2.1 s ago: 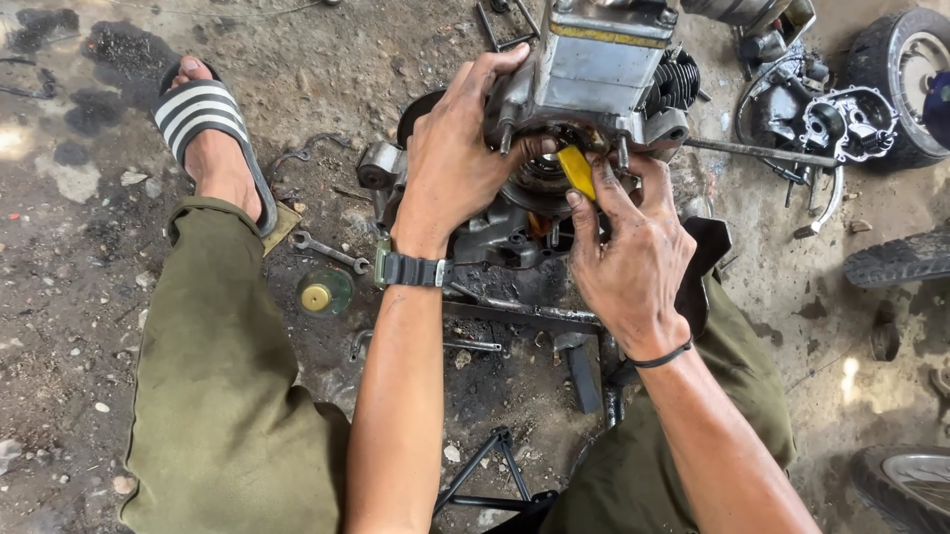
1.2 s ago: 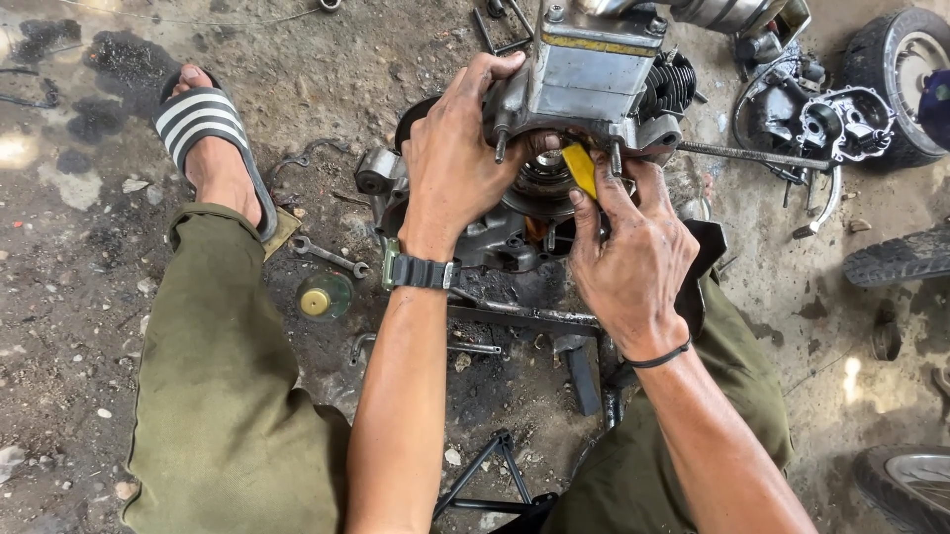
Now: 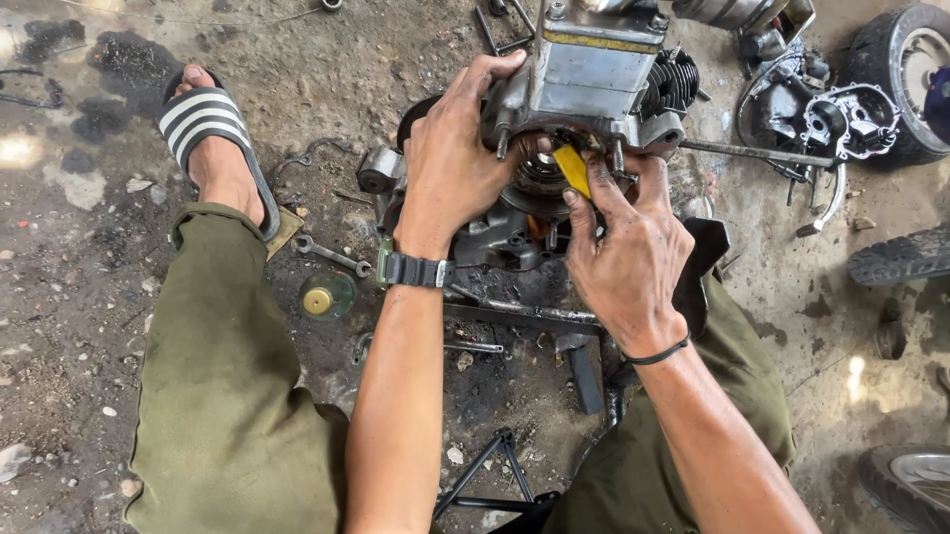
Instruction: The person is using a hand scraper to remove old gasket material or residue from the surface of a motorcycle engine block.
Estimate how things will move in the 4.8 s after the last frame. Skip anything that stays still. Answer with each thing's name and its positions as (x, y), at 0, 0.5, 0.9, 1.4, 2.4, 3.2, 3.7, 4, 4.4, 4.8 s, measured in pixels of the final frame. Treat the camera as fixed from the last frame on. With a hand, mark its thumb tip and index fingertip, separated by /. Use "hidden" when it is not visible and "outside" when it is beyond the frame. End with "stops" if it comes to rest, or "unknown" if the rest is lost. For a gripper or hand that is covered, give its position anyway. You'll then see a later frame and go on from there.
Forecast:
yellow hand scraper with dark grip: (582, 184) (580, 186) (569, 190) (570, 190) (569, 189) (565, 190) (564, 192) (566, 190) (567, 191) (575, 187)
left hand: (547, 152)/(520, 63) (545, 154)/(519, 63) (532, 162)/(519, 58) (540, 160)/(518, 63) (535, 157)/(521, 64) (532, 161)/(518, 60) (527, 165)/(521, 58) (536, 157)/(521, 59) (531, 163)/(523, 54) (544, 154)/(518, 59)
right hand: (575, 190)/(588, 167) (572, 191)/(585, 161) (561, 197)/(576, 169) (563, 194)/(578, 168) (565, 198)/(575, 173) (558, 197)/(571, 171) (558, 199)/(568, 172) (561, 198)/(572, 170) (562, 197)/(575, 167) (568, 187)/(584, 159)

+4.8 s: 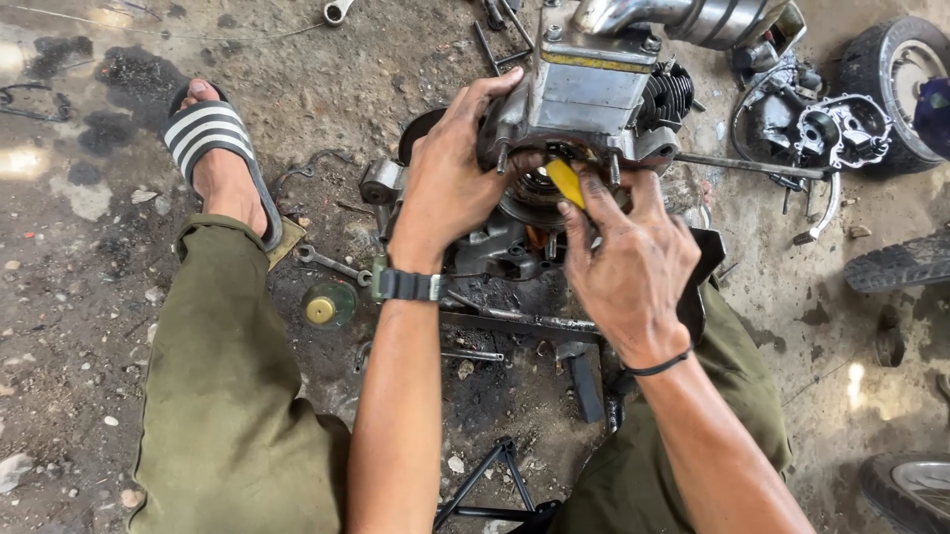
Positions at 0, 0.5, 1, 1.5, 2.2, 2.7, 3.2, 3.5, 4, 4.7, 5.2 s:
yellow hand scraper with dark grip: (574, 196) (599, 215) (633, 250) (634, 233) (632, 186) (615, 179) stops
motorcycle engine block with chrome intake: (546, 177) (545, 163) (546, 155) (545, 160) (542, 146) stops
left hand: (544, 164)/(519, 72) (541, 163)/(518, 73) (520, 135)/(510, 73) (566, 181)/(513, 75) (551, 157)/(511, 45) (563, 156)/(505, 70) (562, 140)/(504, 72) (565, 145)/(506, 68) stops
right hand: (568, 196)/(584, 168) (591, 223)/(606, 191) (625, 265)/(631, 218) (622, 239)/(634, 209) (612, 197)/(643, 162) (606, 192)/(614, 160) (612, 186)/(615, 153) (607, 190)/(615, 151) (606, 196)/(612, 151) (607, 195)/(615, 153) (610, 200)/(623, 152)

